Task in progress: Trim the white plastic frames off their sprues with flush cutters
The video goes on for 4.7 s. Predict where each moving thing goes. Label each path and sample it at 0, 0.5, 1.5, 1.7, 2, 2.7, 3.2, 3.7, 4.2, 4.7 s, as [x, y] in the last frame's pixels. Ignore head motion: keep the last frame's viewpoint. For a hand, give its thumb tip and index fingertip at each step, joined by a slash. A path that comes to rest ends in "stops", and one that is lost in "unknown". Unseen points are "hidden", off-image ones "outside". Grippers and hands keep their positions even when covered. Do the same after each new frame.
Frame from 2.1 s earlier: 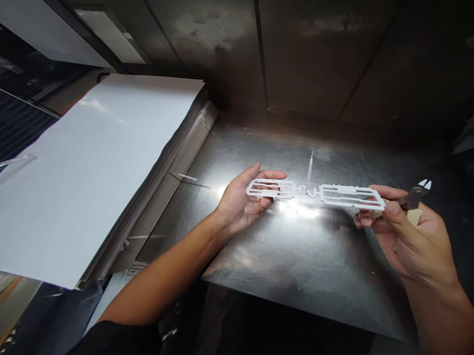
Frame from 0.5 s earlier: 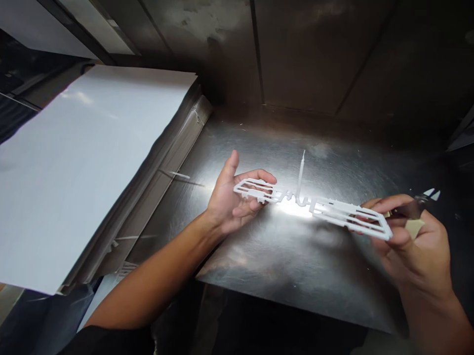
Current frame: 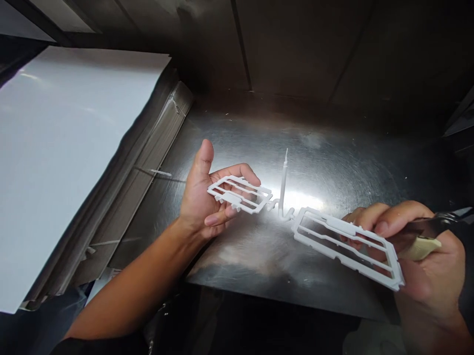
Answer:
flush cutters with cream handles: [430, 230] [368, 198] [370, 198] [366, 198] [361, 199] [344, 201] [418, 189] [425, 194] [425, 194] [408, 185]
white plastic frame molding with sprue: [289, 215] [283, 203] [290, 201] [288, 201] [290, 200] [300, 151] [306, 193] [306, 197] [306, 192] [311, 179]
left hand: [210, 136]/[255, 185] [216, 126]/[255, 181] [204, 127]/[261, 176] [201, 130]/[267, 178] [194, 133]/[271, 176] [302, 219]/[298, 177] [258, 188]/[274, 182] [258, 193]/[270, 185] [260, 184]/[263, 177] [238, 157]/[246, 166]
right hand: [364, 264]/[387, 238] [331, 206]/[338, 208] [341, 199]/[343, 197] unknown

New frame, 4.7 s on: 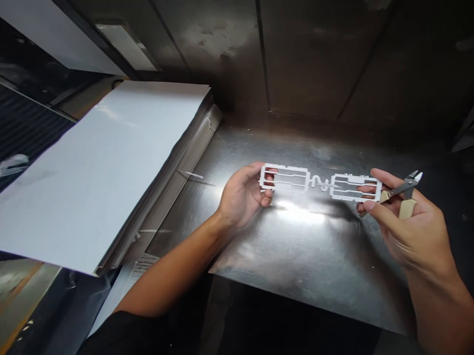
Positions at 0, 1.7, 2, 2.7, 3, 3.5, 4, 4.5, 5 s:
flush cutters with cream handles: [404, 191] [443, 204] [349, 207] [327, 211] [327, 212] [328, 212] [321, 218] [297, 235] [363, 205]
white plastic frame molding with sprue: [320, 183] [325, 192] [326, 179] [333, 195] [334, 196] [335, 198] [353, 199] [319, 198] [302, 197]
white plastic frame: hidden hidden hidden [297, 202] [298, 203] [298, 204] [292, 210] [283, 229] [273, 247]
left hand: [262, 164]/[268, 172] [293, 189]/[291, 186] [299, 187]/[285, 185] [307, 211]/[296, 196] [308, 212]/[297, 198] [307, 211]/[298, 199] [308, 208]/[300, 197] [313, 208]/[300, 212] [318, 213]/[307, 210]
right hand: [359, 199]/[371, 172] [395, 192]/[399, 188] [354, 204]/[336, 208] [327, 213]/[318, 223] [328, 213]/[321, 228] [326, 215]/[328, 234] [313, 224]/[323, 237] [288, 244]/[304, 243] [331, 204]/[331, 200]

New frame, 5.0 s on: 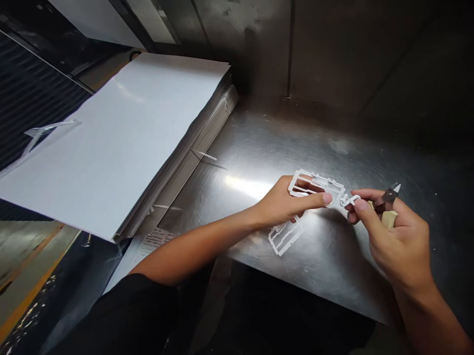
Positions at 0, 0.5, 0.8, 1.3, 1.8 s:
flush cutters with cream handles: [388, 202] [349, 202] [348, 203] [349, 204] [351, 207]
left hand: [339, 205]/[325, 202] [332, 194]/[303, 192] [339, 200]/[307, 198] [336, 202]/[310, 200] [336, 206]/[315, 202]
right hand: [351, 198]/[349, 195] [350, 204]/[345, 186] [348, 203]/[348, 181] [348, 204]/[357, 174] [343, 208]/[368, 173]

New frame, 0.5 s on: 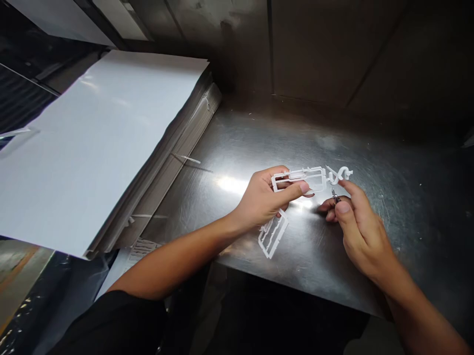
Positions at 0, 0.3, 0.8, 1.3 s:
white plastic frame molding with sprue: [307, 180] [310, 185] [312, 189] [312, 191]
left hand: [318, 192]/[291, 192] [325, 198]/[295, 197] [322, 200]/[298, 199] [323, 204]/[303, 201]
right hand: [337, 201]/[333, 182] [335, 201]/[336, 177] [335, 202]/[345, 170] [331, 205]/[355, 168]

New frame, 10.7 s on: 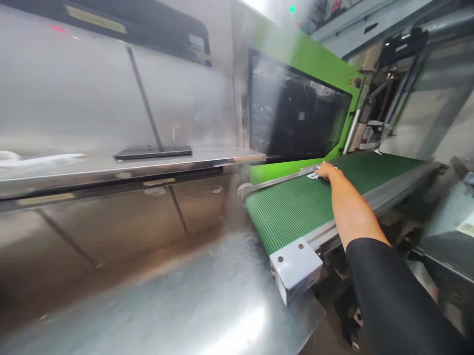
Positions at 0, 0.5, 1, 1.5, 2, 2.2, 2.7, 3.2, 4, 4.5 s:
flush cutters with cream handles: hidden [308, 135] [262, 186] [191, 264] [193, 270] [198, 266] [204, 265] [207, 270] [211, 293] [210, 297]
white plastic frame molding with sprue: [314, 174] [296, 142] [148, 295] [113, 308] [129, 310] [130, 309] [137, 306] [136, 306] [141, 306] [137, 307]
right hand: [310, 171]/[316, 171] [293, 139]/[298, 140] unknown

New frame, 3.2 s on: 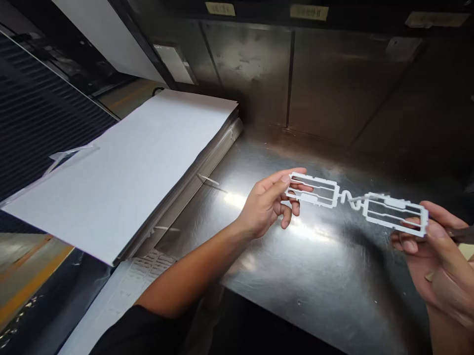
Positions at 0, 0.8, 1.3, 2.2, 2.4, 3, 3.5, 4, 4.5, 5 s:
flush cutters with cream handles: [463, 247] [434, 271] [431, 273] [435, 234] [435, 234] [450, 240] [433, 239] [385, 234] [393, 236] [448, 237]
white plastic frame molding with sprue: [352, 201] [356, 205] [355, 205] [334, 202] [334, 203] [338, 201] [339, 201] [317, 194] [307, 246] [341, 207]
left hand: [297, 176]/[306, 172] [292, 176]/[311, 178] [291, 174]/[310, 178] [288, 175]/[293, 175] [288, 175]/[293, 175] [291, 161]/[289, 175] [288, 162]/[292, 176] [303, 180]/[294, 166] [331, 235]/[334, 227] [289, 162]/[306, 180]
right hand: [423, 226]/[423, 207] [414, 225]/[417, 208] [409, 227]/[423, 209] [418, 232]/[404, 222] [416, 232]/[406, 221] [406, 233]/[418, 223] [401, 231]/[409, 218] [354, 236]/[359, 231] [366, 242]/[358, 214] [411, 230]/[403, 213]

